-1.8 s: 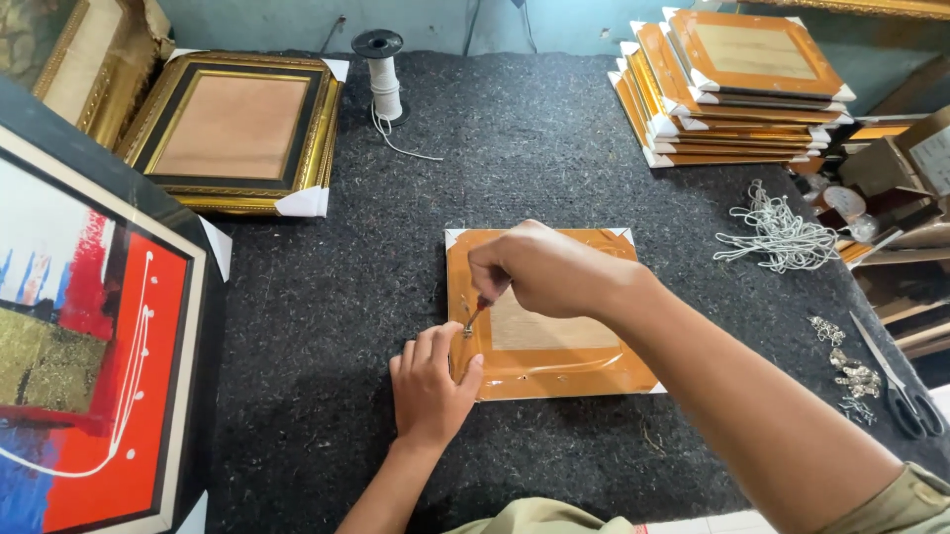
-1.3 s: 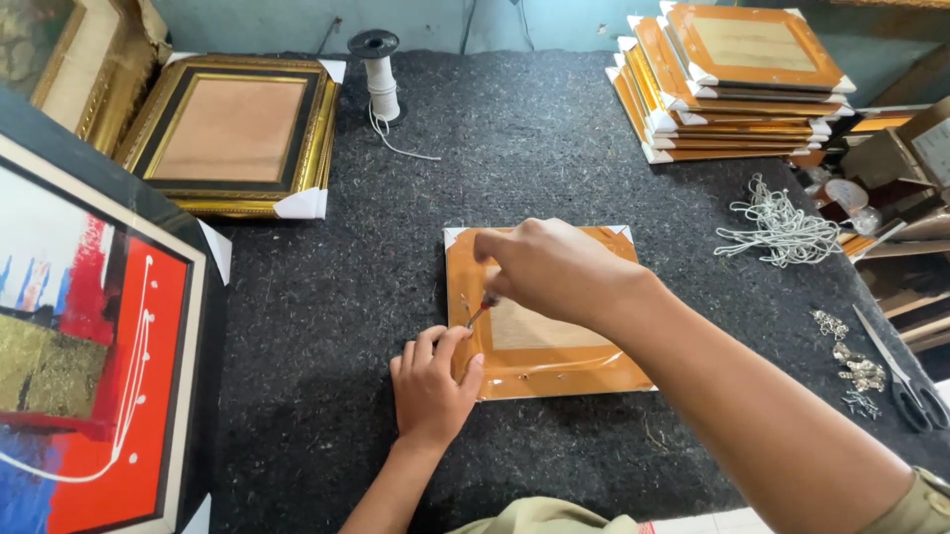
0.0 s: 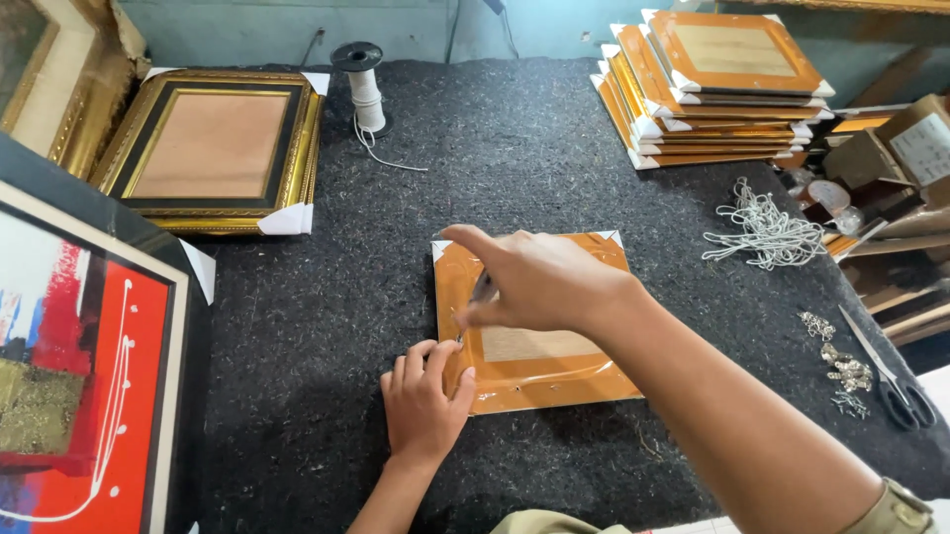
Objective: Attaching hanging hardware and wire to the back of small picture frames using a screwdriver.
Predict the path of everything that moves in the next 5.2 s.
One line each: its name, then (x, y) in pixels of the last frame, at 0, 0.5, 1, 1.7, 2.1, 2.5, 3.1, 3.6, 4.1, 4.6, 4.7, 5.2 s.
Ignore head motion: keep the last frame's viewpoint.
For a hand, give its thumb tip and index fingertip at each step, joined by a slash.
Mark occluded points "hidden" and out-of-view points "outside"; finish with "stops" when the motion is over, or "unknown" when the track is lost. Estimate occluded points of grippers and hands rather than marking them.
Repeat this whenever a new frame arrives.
screwdriver with clear and red handle: (475, 307) (476, 316) (485, 309) (479, 313) (478, 314) (488, 313) (554, 316) (541, 314) (557, 322) stops
small metal hanger plate: (457, 343) (457, 343) (457, 343) (457, 343) (457, 343) (457, 343) (457, 343) (472, 343) (486, 343) (512, 379) (534, 388) (694, 426)
left hand: (469, 372)/(458, 348) (468, 372)/(455, 347) (467, 372)/(457, 348) (468, 372)/(453, 344) (469, 372)/(439, 330) (461, 345)/(463, 324) (459, 346)/(462, 340) (491, 346)/(490, 341) (465, 332)/(468, 328) (464, 355)/(476, 352) (477, 361)/(482, 359) (578, 384)/(595, 379)
right hand: (470, 311)/(457, 240) (523, 290)/(499, 314) (488, 273)/(486, 265) (470, 295)/(478, 278) (529, 294)/(472, 314) (519, 298)/(504, 280) (570, 327)/(568, 308) (543, 344)/(535, 314) (496, 354)/(485, 336) (508, 364)/(522, 370) (520, 366)/(532, 377) (599, 402)/(594, 384)

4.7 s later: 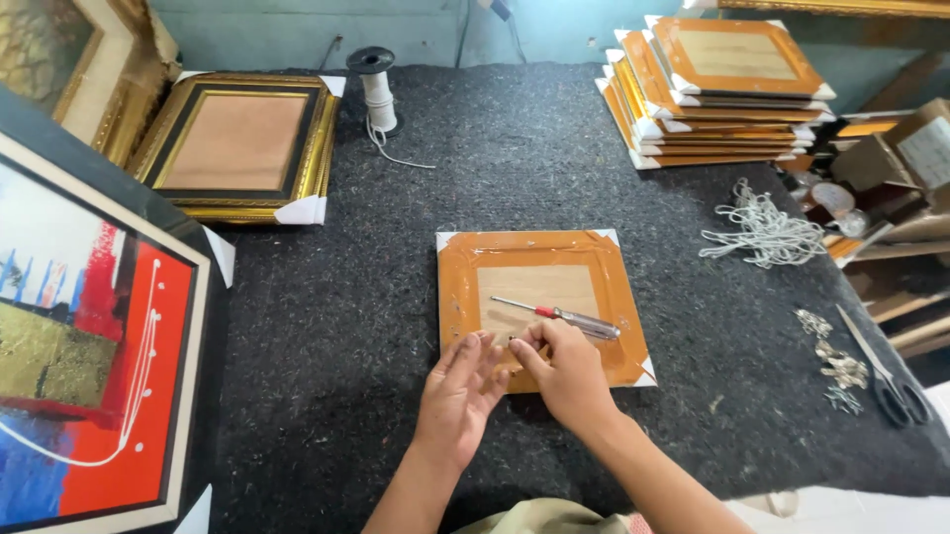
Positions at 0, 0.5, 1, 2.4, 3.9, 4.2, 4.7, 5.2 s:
small metal hanger plate: (512, 340) (662, 350) (900, 324) outside outside outside outside outside
left hand: (475, 339)/(479, 337) (567, 360)/(585, 357) (699, 392)/(700, 385) (807, 346)/(798, 340) (820, 295)/(819, 307) (818, 293)/(807, 308) (814, 289)/(811, 296) (799, 299)/(792, 312)
right hand: (516, 345)/(526, 356) (584, 374)/(581, 358) (721, 373)/(714, 379) (877, 337)/(852, 335) (817, 296)/(816, 262) (818, 297)/(818, 260) (811, 298)/(809, 266) (794, 304)/(805, 296)

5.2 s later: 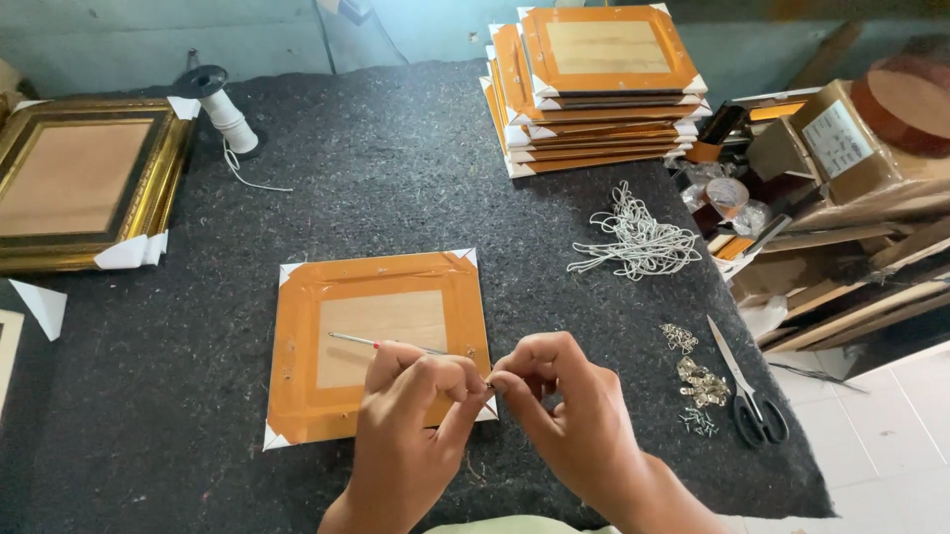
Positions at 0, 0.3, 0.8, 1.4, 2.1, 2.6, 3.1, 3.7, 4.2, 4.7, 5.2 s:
small metal hanger plate: (488, 384) (487, 383) (487, 384) (489, 388) (494, 377) (507, 376) (501, 371) (502, 370) (491, 390) (482, 391) (543, 405)
small metal hanger ring: hidden hidden hidden hidden hidden hidden hidden (507, 364) (497, 390) (520, 388) (584, 436)
left hand: (485, 383)/(461, 405) (481, 384)/(455, 403) (481, 388)/(455, 404) (480, 389)/(449, 408) (488, 386)/(460, 403) (510, 390)/(468, 363) (498, 381)/(455, 364) (494, 378)/(451, 363) (479, 392)/(443, 362) (470, 396)/(437, 366) (535, 407)/(508, 373)
right hand: (499, 381)/(516, 371) (497, 380)/(518, 360) (496, 377)/(527, 368) (499, 377)/(523, 355) (504, 366)/(532, 353) (518, 370)/(549, 363) (514, 365)/(546, 355) (517, 370)/(528, 359) (494, 400)/(494, 379) (523, 388)/(534, 363) (590, 426)/(601, 425)

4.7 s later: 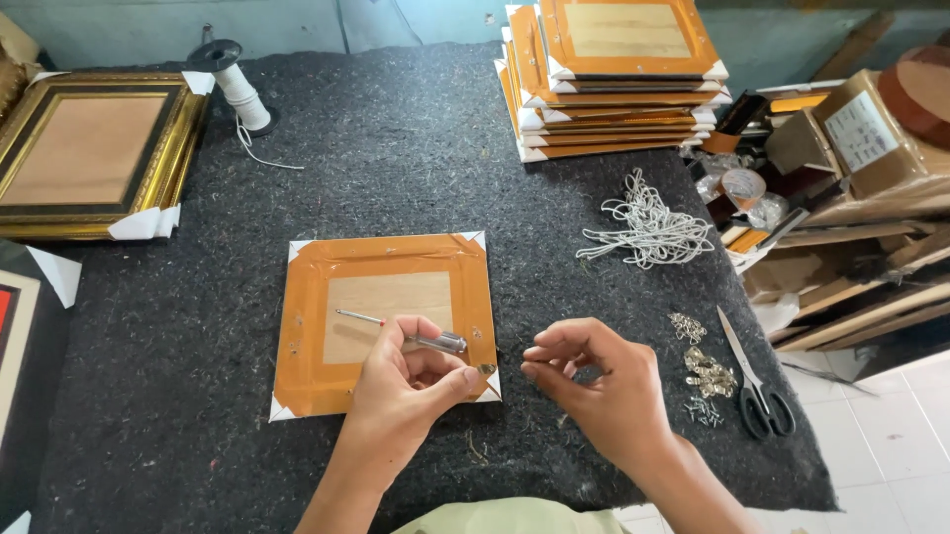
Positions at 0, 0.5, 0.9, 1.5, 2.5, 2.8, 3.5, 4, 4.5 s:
small metal hanger plate: (487, 369) (547, 386) (630, 398) (664, 371) (749, 355) (735, 353) hidden hidden hidden
small metal hanger ring: (525, 368) (588, 418) (676, 420) (764, 335) hidden hidden hidden hidden hidden
left hand: (475, 374)/(443, 343) (540, 387)/(514, 353) (623, 398)/(600, 361) (662, 370)/(636, 351) (748, 360)/(726, 345) (707, 339)/(713, 319) (721, 322)/(721, 326) (689, 338)/(689, 309) (682, 327)/(682, 292)
right hand: (528, 368)/(540, 343) (594, 408)/(605, 408) (673, 425)/(683, 423) (768, 344)/(763, 331) (756, 367)/(746, 355) (750, 361)/(739, 357) (752, 352)/(741, 340) (711, 334)/(711, 310) (722, 327)/(714, 303)

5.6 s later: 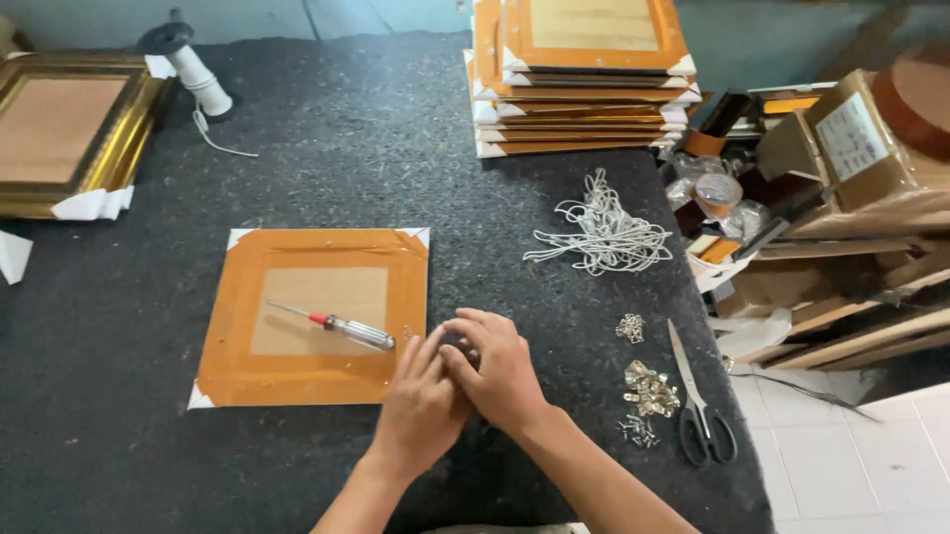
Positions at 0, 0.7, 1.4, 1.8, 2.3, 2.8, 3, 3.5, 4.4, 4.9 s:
small orange-backed picture frame: (321, 311) (321, 311) (321, 311) (321, 311) (321, 311) (321, 311) (321, 305) (351, 330) (626, 180) (627, 11)
screwdriver with clear and red handle: (327, 322) (339, 319) (470, 318) (468, 319) (465, 320) (456, 323) (456, 323) hidden hidden hidden
left hand: (467, 385)/(468, 355) (198, 371)/(189, 346) (199, 369)/(186, 346) (197, 372)/(184, 346) (196, 372)/(184, 345) (193, 370)/(184, 346) (198, 368)/(187, 343) (192, 396)/(204, 370) (537, 227)/(510, 186) (545, 49)/(524, 22)
right hand: (446, 347)/(445, 325) (341, 340)/(333, 318) (457, 348)/(469, 312) (457, 348)/(469, 313) (456, 348)/(470, 313) (397, 377)/(419, 344) (392, 368)/(422, 341) (435, 360)/(431, 353) (776, 183)/(769, 184) outside

